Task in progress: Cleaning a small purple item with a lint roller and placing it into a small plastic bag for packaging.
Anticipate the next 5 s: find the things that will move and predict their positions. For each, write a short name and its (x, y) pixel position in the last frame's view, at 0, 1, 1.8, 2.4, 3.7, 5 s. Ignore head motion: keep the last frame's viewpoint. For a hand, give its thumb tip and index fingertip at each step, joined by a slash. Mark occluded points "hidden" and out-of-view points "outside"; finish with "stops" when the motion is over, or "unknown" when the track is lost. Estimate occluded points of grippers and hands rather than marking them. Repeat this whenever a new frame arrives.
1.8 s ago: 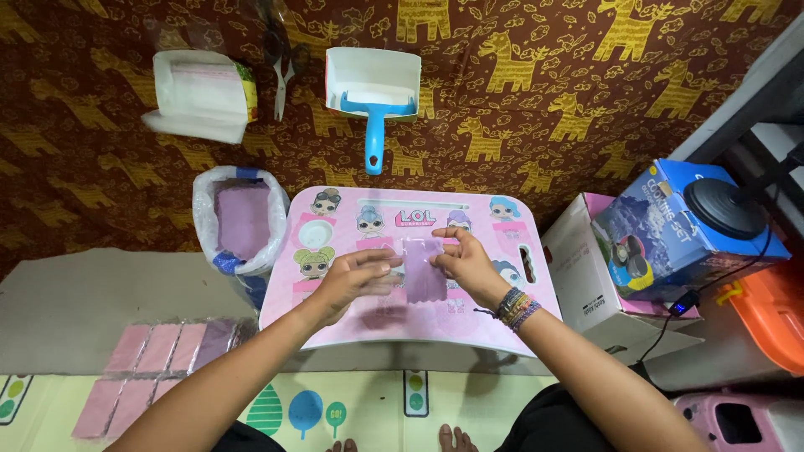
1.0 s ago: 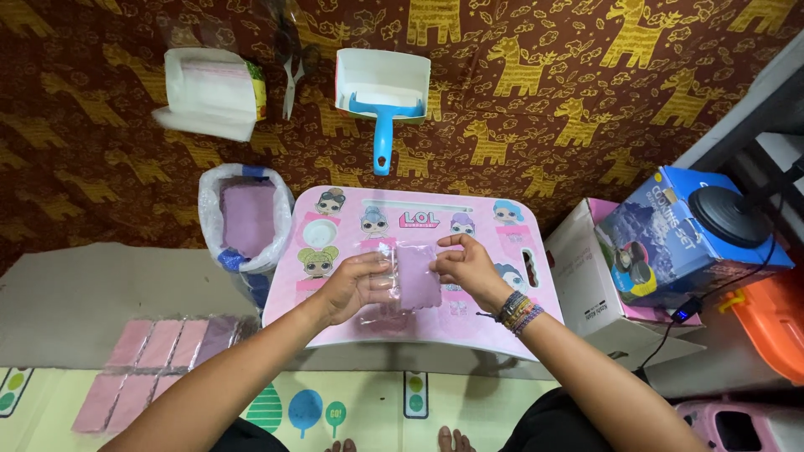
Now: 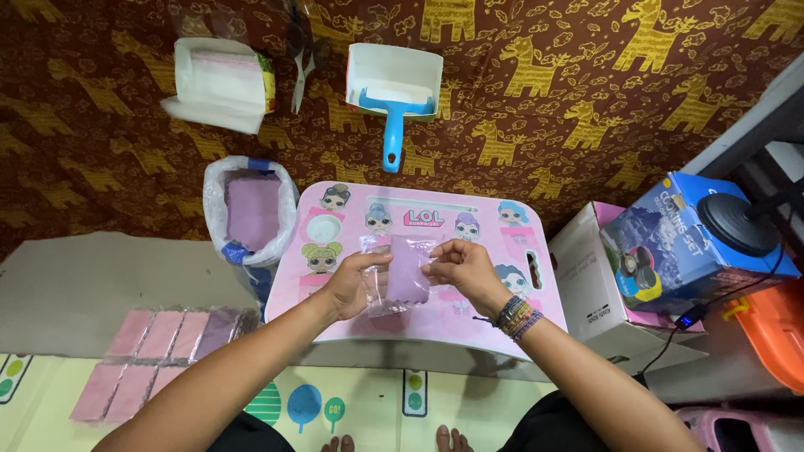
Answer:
small purple cloth: (408, 270) (401, 271) (399, 274) (398, 277) (401, 266) (417, 288)
small clear plastic bag: (396, 274) (406, 272) (404, 274) (402, 276) (401, 267) (417, 281)
left hand: (386, 254)/(405, 253) (389, 256)/(409, 258) (386, 244)/(414, 250) (392, 253)/(410, 257) (374, 244)/(387, 241) (403, 287)/(407, 271)
right hand: (430, 266)/(434, 257) (432, 266)/(427, 259) (430, 269)/(423, 256) (426, 272)/(414, 259) (437, 266)/(429, 261) (437, 280)/(430, 275)

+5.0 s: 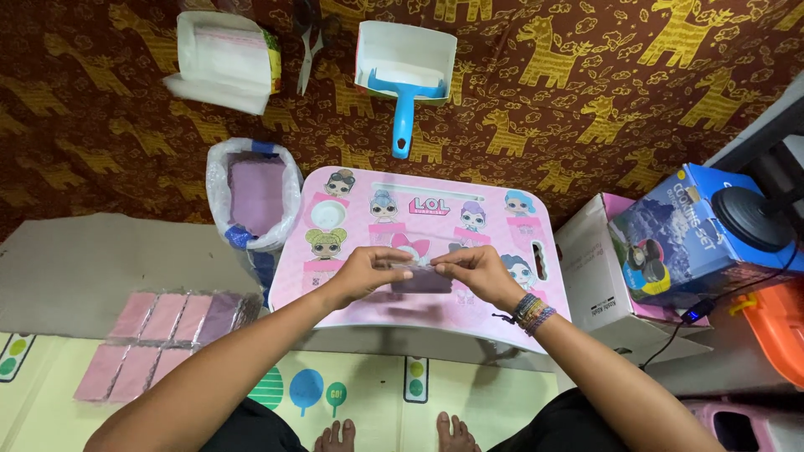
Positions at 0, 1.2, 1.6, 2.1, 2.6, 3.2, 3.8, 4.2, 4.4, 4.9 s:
small purple cloth: (421, 277) (418, 270) (419, 271) (419, 270) (418, 270) (419, 262) (422, 254) (430, 248) stops
small clear plastic bag: (421, 270) (418, 263) (419, 264) (419, 266) (418, 271) (418, 262) (422, 254) (429, 249) (433, 257) (430, 252)
left hand: (407, 277)/(411, 260) (392, 249)/(400, 247) (389, 248)/(400, 245) (386, 246)/(398, 245) (385, 239)/(396, 249) (390, 250)/(396, 235) (397, 263)/(398, 252) (396, 266)/(410, 253) (399, 274)/(414, 270) (398, 251)/(397, 233)
right hand: (441, 269)/(434, 264) (451, 253)/(440, 247) (455, 252)/(441, 246) (459, 252)/(441, 247) (457, 252)/(441, 256) (448, 267)/(439, 255) (451, 272)/(441, 259) (458, 239)/(446, 249) (454, 240)/(446, 244) (454, 244)/(454, 243)

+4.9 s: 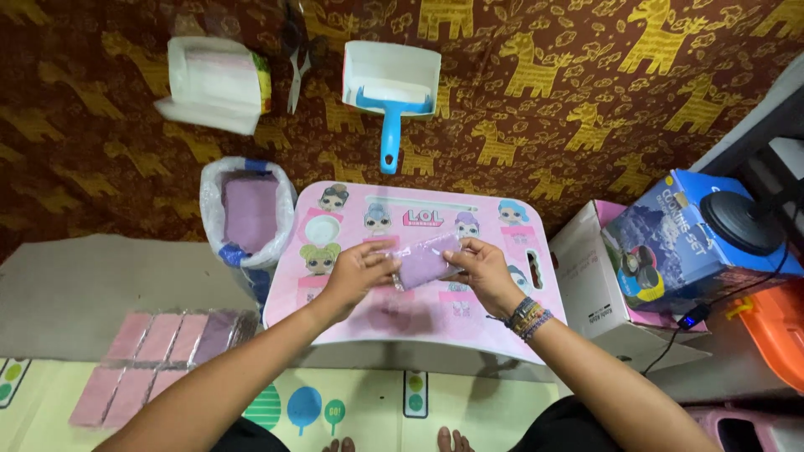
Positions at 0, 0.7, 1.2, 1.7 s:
small purple cloth: (427, 261) (414, 255) (227, 259) (178, 345)
small clear plastic bag: (426, 261) (414, 255) (226, 258) (178, 345)
left hand: (394, 261)/(393, 243) (382, 254)/(383, 241) (183, 286)/(178, 269) (158, 372)/(153, 365)
right hand: (450, 253)/(449, 252) (457, 249)/(452, 241) (423, 284)/(417, 279) (315, 325)/(300, 310)

